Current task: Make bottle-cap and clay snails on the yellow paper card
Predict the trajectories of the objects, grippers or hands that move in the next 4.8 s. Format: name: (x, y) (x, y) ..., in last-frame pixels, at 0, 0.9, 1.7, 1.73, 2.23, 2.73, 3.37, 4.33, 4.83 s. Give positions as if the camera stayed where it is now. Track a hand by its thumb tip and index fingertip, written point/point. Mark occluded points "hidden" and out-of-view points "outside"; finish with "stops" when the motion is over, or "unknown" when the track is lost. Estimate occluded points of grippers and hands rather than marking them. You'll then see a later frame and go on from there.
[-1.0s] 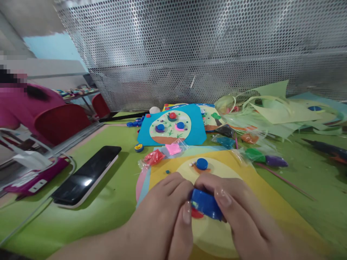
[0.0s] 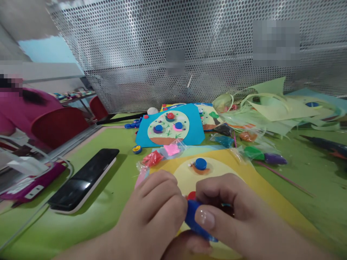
blue bottle cap: (197, 220) (205, 208) (204, 204) (205, 205) (209, 212) (232, 241) (226, 231) (235, 224) (226, 227)
left hand: (209, 242)/(189, 222) (206, 223)/(193, 215) (208, 225)/(199, 233) (209, 225)/(199, 234) (222, 229)/(202, 226) (214, 259)/outside (237, 250)/(219, 245) (208, 241)/(199, 229) (214, 245)/(193, 251)
right hand: (180, 208)/(220, 222) (190, 177)/(209, 211) (198, 216)/(191, 213) (197, 221)/(190, 213) (206, 192)/(198, 210) unknown

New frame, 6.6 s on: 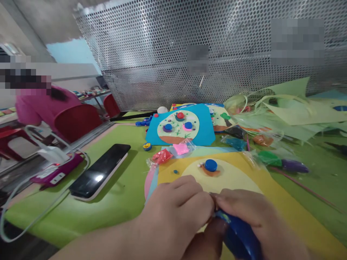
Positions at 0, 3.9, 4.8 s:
blue bottle cap: (240, 236) (229, 214) (224, 211)
left hand: (215, 211)/(203, 239) (195, 202)/(203, 221) (188, 208)/(202, 219)
right hand: (240, 244)/(216, 199) (228, 220)/(211, 194) (231, 206)/(213, 193)

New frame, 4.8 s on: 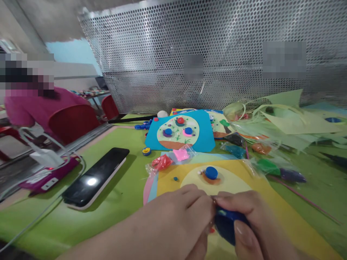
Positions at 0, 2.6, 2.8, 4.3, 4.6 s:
blue bottle cap: (230, 225) (212, 204) (214, 202) (223, 216) (223, 220)
left hand: (192, 220)/(205, 233) (185, 224)/(174, 229) (199, 201)/(188, 215) (199, 207)/(205, 222) (197, 204)/(200, 226)
right hand: (239, 221)/(219, 206) (223, 213)/(202, 192) (225, 207)/(202, 190) unknown

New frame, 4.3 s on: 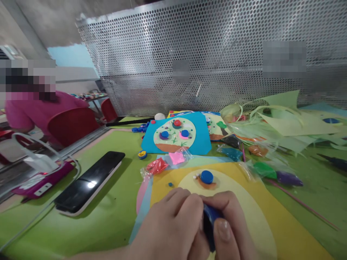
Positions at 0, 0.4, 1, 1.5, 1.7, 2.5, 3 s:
left hand: (188, 215)/(193, 231) (186, 212)/(188, 236) (187, 210)/(193, 231) (187, 210)/(191, 239) (192, 218)/(192, 242) (184, 215)/(197, 231) (189, 222)/(197, 238)

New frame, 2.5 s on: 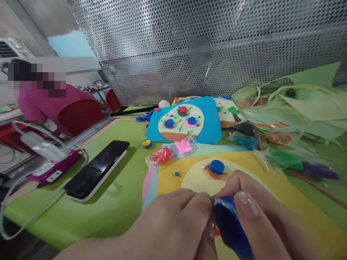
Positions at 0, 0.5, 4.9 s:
blue bottle cap: (231, 227) (224, 229) (229, 228)
left hand: (193, 209)/(207, 225) (199, 218)/(209, 236) unknown
right hand: (231, 188)/(221, 220) (234, 206)/(221, 223) unknown

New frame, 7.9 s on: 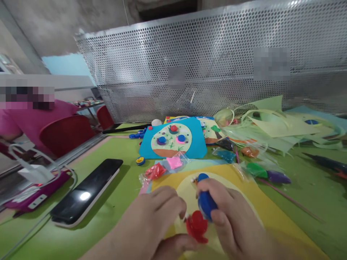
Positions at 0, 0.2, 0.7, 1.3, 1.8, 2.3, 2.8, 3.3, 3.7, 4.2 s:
blue bottle cap: (207, 205) (201, 205) (199, 199) (205, 207) (212, 213) (209, 214) (199, 199) (187, 194) (191, 211) (192, 216)
left hand: (201, 230)/(185, 225) (192, 219)/(191, 223) (181, 203)/(187, 208) (185, 208)/(185, 224) (199, 209)/(187, 237) (195, 215)/(190, 258) (185, 207)/(195, 202) (182, 197)/(186, 186) (195, 222)/(186, 191) (209, 226)/(186, 219)
right hand: (213, 215)/(196, 204) (204, 246)/(191, 193) (191, 196)/(190, 196) (196, 204)/(195, 216) (211, 202)/(201, 215) (211, 199)/(197, 216) (206, 190)/(187, 188) (194, 204)/(185, 192) (199, 211)/(187, 207) (200, 215)/(197, 222)

